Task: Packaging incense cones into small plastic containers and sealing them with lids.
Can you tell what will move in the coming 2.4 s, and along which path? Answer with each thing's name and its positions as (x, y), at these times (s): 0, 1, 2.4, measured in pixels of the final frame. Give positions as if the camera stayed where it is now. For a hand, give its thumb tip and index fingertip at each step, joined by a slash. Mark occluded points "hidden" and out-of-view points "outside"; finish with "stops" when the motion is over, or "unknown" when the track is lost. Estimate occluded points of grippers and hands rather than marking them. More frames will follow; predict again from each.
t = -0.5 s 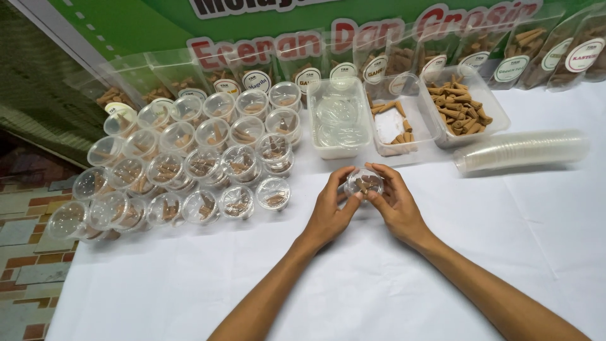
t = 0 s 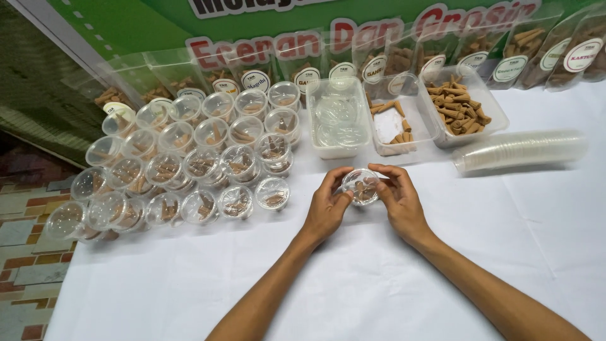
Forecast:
small clear lidded cup of incense cones: (362, 188) (368, 208) (363, 209)
left hand: (351, 193)/(352, 169) (361, 210)/(370, 187) (356, 198)/(367, 186)
right hand: (378, 184)/(378, 168) (377, 186)/(374, 174) (371, 192)/(366, 176)

